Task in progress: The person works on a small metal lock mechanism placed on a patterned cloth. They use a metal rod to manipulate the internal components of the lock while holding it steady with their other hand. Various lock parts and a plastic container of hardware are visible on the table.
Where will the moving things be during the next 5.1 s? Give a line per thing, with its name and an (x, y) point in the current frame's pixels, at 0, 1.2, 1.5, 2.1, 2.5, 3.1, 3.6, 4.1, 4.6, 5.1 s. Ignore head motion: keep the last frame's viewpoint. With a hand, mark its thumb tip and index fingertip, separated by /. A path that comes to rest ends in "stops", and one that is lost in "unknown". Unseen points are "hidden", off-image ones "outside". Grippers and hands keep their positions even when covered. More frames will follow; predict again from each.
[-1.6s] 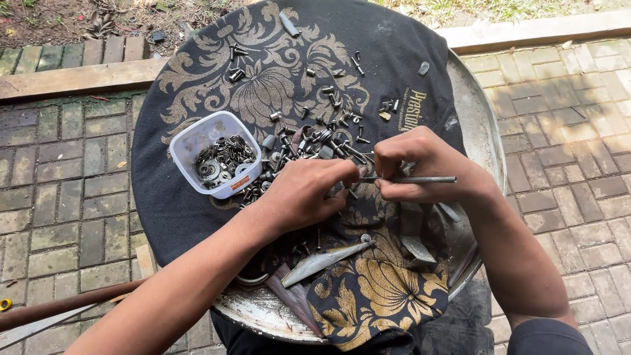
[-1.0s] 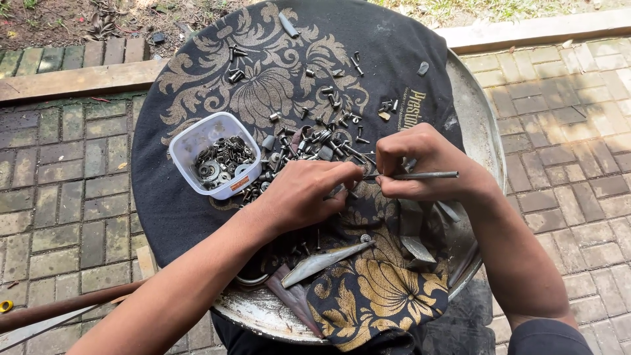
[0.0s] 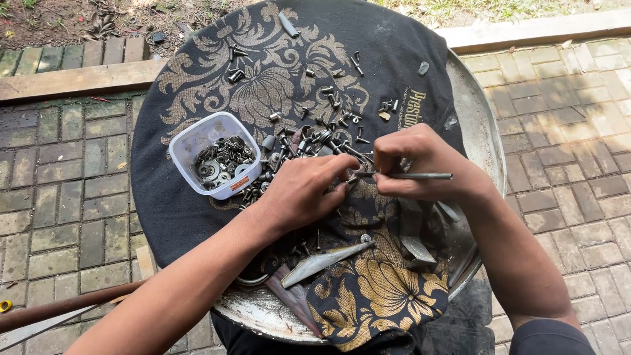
thin metal rod tool: (405, 176) (399, 183) (406, 176) (398, 150) (402, 148) (391, 146) (402, 176) (403, 200) (398, 213) (394, 218)
small metal lock part with pin: (349, 176) (349, 176) (350, 177) hidden hidden (345, 180) (338, 179) (344, 188) stops
left hand: (343, 186)/(350, 170) (342, 185)/(352, 167) (340, 182)/(352, 167) (321, 152)/(328, 148) (339, 150)/(337, 145) (342, 187)/(336, 179) (331, 186)/(321, 179) (334, 195)/(327, 186) stops
right hand: (373, 173)/(398, 180) (368, 185)/(394, 187) (372, 176)/(398, 178) (367, 140)/(366, 152) (374, 127)/(371, 144) (371, 142)/(370, 143) (379, 180)/(378, 175) (375, 194)/(389, 197) (368, 206)/(387, 209) (366, 207)/(385, 213)

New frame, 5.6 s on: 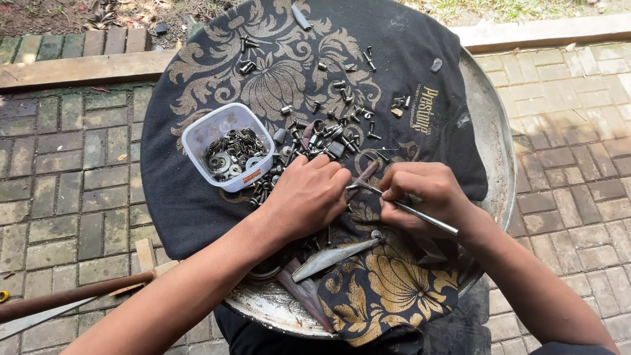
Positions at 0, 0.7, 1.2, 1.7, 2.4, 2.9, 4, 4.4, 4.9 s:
right hand: (377, 198)/(397, 202) (377, 198)/(396, 200) (372, 205)/(393, 210) (375, 200)/(392, 203) (375, 201)/(394, 205) (374, 210)/(395, 216) (376, 201)/(396, 209) stops

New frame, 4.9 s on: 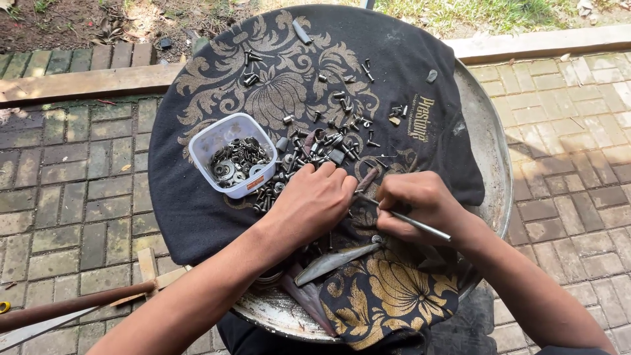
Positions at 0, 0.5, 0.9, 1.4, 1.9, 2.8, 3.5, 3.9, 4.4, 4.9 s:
right hand: (374, 209)/(392, 213) (373, 208)/(392, 213) (374, 211)/(392, 214) (373, 209)/(392, 214) (377, 208)/(395, 210) (376, 195)/(396, 205) (371, 201)/(397, 210) (375, 197)/(402, 209) stops

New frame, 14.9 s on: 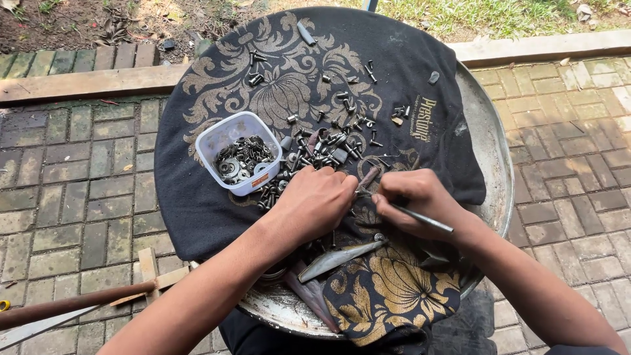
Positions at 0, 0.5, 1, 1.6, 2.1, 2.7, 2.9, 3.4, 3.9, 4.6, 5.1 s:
right hand: (374, 195)/(398, 208) (370, 204)/(395, 211) (371, 205)/(397, 210) (367, 208)/(394, 214) (372, 194)/(399, 208) (373, 196)/(398, 209) (367, 203)/(394, 212) (367, 206)/(394, 214) (371, 198)/(395, 209) stops

